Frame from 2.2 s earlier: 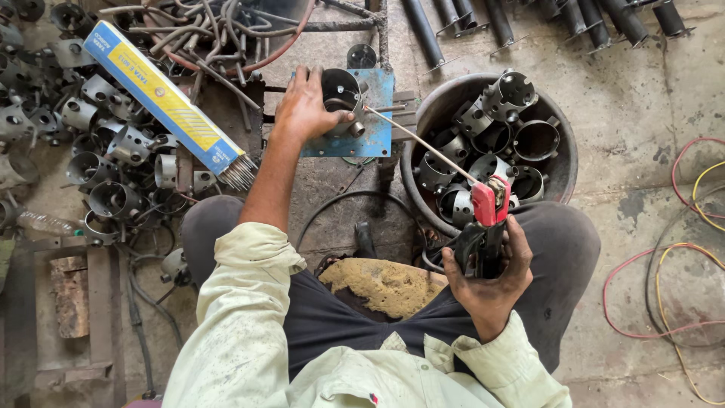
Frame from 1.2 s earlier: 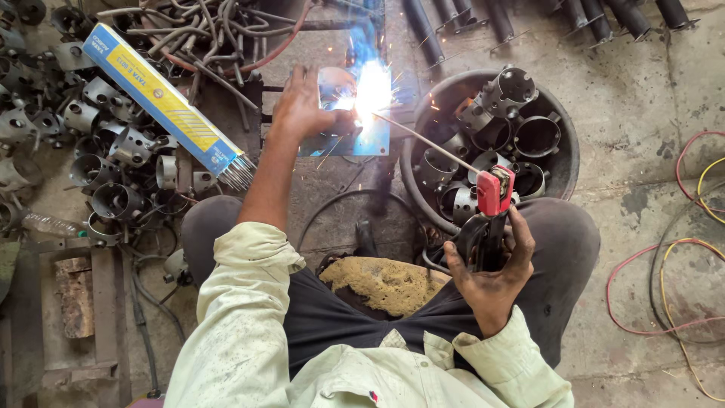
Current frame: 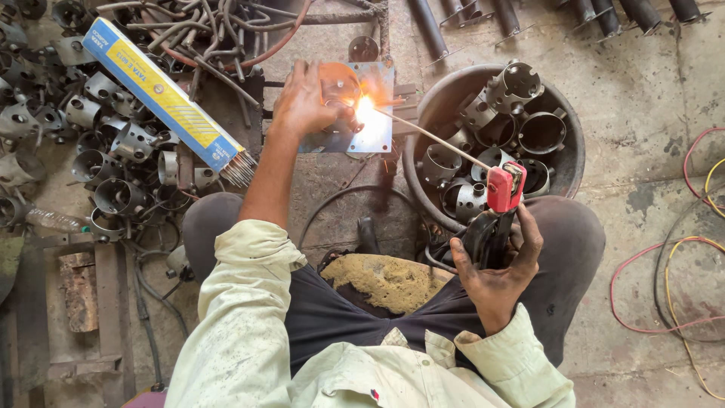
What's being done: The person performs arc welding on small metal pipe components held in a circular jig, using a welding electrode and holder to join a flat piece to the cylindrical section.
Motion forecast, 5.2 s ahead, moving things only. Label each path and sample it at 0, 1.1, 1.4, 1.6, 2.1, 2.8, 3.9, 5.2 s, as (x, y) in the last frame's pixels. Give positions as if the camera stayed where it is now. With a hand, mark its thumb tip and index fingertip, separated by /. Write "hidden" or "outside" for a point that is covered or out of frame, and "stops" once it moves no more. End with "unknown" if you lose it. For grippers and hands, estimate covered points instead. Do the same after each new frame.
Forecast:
red and black electrode holder with welding rod: (498, 209) (501, 209) (501, 208) (501, 208) (506, 211) (497, 208) (539, 202) (558, 202)
short steel pipe collar with nuts: (338, 92) (339, 93) (339, 93) (339, 93) (339, 93) (339, 93) (339, 94) (353, 90)
left hand: (349, 119)/(313, 58) (348, 119)/(314, 60) (350, 118)/(313, 58) (351, 119)/(313, 61) (351, 120)/(312, 61) (349, 115)/(316, 61) (346, 120)/(319, 68) (371, 128)/(332, 59)
right hand: (452, 239)/(523, 206) (455, 235)/(524, 205) (456, 236)/(524, 204) (457, 237)/(524, 203) (459, 236)/(530, 206) (452, 237)/(519, 204) (483, 220)/(562, 203) (519, 208)/(587, 202)

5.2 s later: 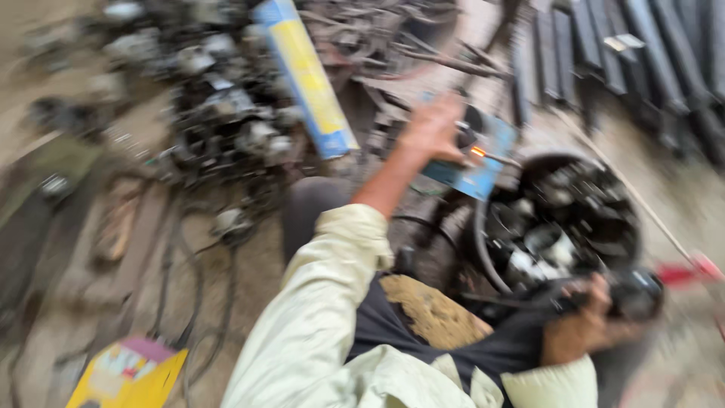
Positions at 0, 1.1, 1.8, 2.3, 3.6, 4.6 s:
short steel pipe collar with nuts: (466, 129) (463, 132) (477, 143) (405, 68) hidden hidden
bent steel rod: (371, 85) (371, 85) (371, 85) hidden (357, 94) (483, 124)
left hand: (469, 166)/(457, 99) (456, 161)/(454, 94) (469, 171)/(473, 101) (433, 124)/(408, 40) (361, 74)/(336, 64) (432, 112)/(446, 101)
right hand: (595, 283)/(662, 300) (602, 287)/(656, 294) (606, 284)/(644, 283) (608, 285)/(657, 293) (600, 283)/(631, 280) (613, 295)/(646, 289)

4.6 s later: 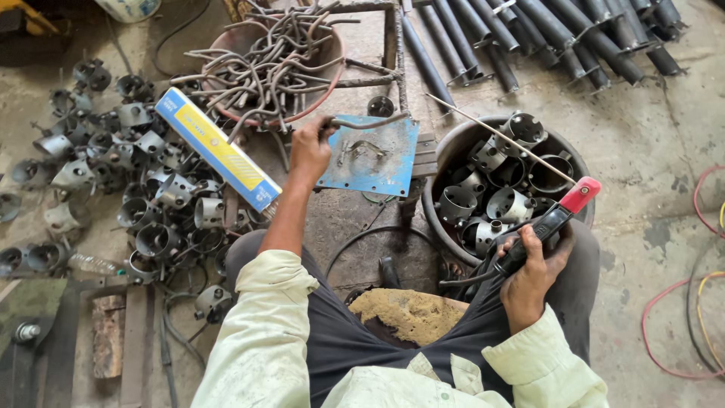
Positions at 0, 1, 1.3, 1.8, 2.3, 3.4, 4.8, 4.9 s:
red and black electrode holder with welding rod: (552, 221) (556, 224) (561, 224) (660, 267) (660, 240) (617, 242) (623, 237) (625, 236)
short steel pipe collar with nuts: (457, 203) (457, 203) (457, 203) (457, 203) (462, 200) (385, 153) (363, 145) (366, 142)
bent steel rod: (365, 125) (382, 151) (385, 149) (373, 151) stops
left hand: (327, 131)/(334, 117) (355, 148)/(364, 138) (353, 146)/(364, 130) (335, 126)/(332, 112) (463, 226)/(472, 193) (374, 182)/(383, 170) (356, 166)/(341, 116) (358, 170)/(341, 114)
right hand: (528, 228)/(557, 212) (534, 230)/(564, 214) (538, 230)/(567, 214) (622, 264)/(649, 260) (638, 245)/(660, 237) (584, 242)/(628, 237) (583, 245)/(635, 239) (584, 244)/(636, 238)

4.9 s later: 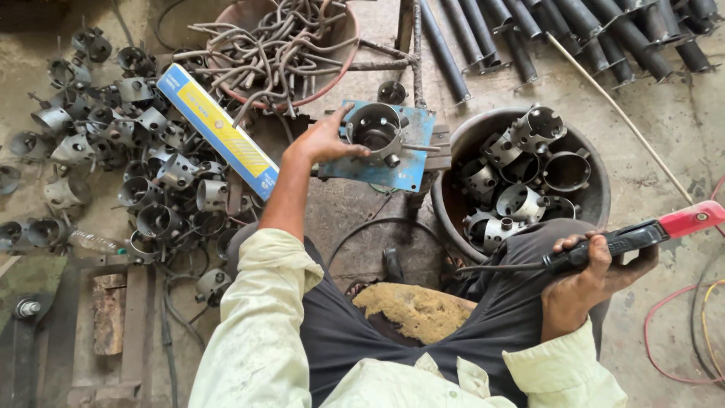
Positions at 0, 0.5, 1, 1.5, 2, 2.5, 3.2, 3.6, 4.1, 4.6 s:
red and black electrode holder with welding rod: (637, 236) (630, 235) (623, 230) (550, 240) (519, 271) (501, 263) stops
left hand: (365, 161)/(350, 103) (336, 182)/(326, 141) (342, 155)/(325, 114) (379, 169)/(364, 108) (379, 166)/(365, 106) stops
right hand: (593, 243)/(648, 239) (590, 241)/(641, 237) (587, 236)/(641, 230) (496, 257)/(571, 237) (472, 290)/(546, 268) (462, 286)/(523, 258) (458, 282)/(519, 255) stops

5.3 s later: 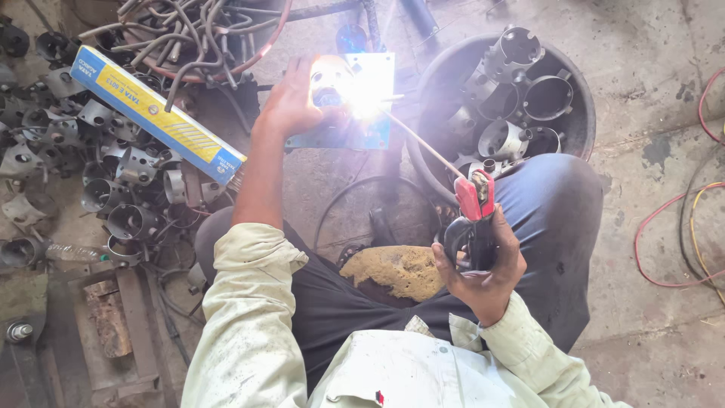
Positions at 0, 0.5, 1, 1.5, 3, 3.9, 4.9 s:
red and black electrode holder with welding rod: (475, 216) (476, 213) (483, 211) (481, 209) (481, 206) (526, 177) (484, 155)
short steel pipe collar with nuts: (332, 87) (332, 85) (335, 89) (334, 89) (334, 87) (335, 83) (332, 70)
bent steel rod: hidden hidden (345, 102) (345, 101) hidden (339, 92) (341, 83)
left hand: (340, 124)/(311, 51) (339, 115)/(327, 60) (342, 124)/(316, 55) (341, 125)/(312, 54) (333, 115)/(317, 55) (342, 82)/(291, 53) (340, 100)/(296, 35)
right hand: (436, 246)/(494, 207) (436, 245)/(497, 205) (440, 240)/(504, 202) (439, 240)/(500, 201) (438, 238)/(499, 197) (473, 199)/(545, 167) (451, 188)/(507, 139)

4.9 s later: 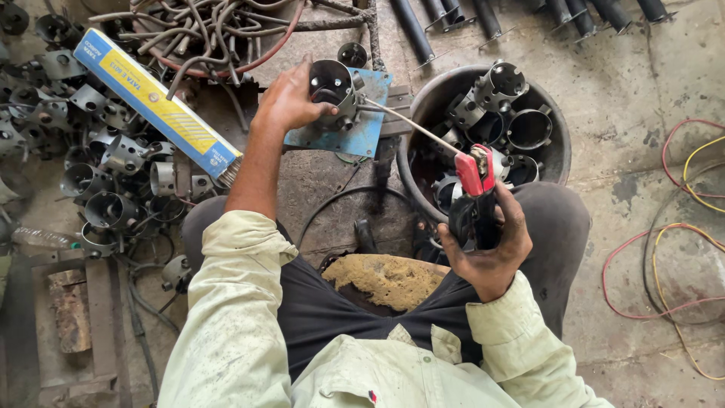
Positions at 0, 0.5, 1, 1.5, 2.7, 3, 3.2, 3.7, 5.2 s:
red and black electrode holder with welding rod: (477, 193) (465, 187) (473, 186) (468, 183) (458, 187) (458, 186) (458, 186) (471, 185) (473, 184)
left hand: (339, 120)/(302, 54) (341, 115)/(303, 51) (341, 115)/(303, 52) (339, 110)/(309, 53) (338, 108)/(309, 53) (326, 106)/(313, 56) (331, 110)/(306, 52) stops
right hand: (443, 221)/(501, 180) (435, 219)/(489, 177) (440, 217)/(498, 177) (438, 217)/(491, 173) (428, 220)/(481, 176) (427, 220)/(480, 175) (426, 220)/(480, 176) (439, 215)/(496, 175) (437, 214)/(492, 175)

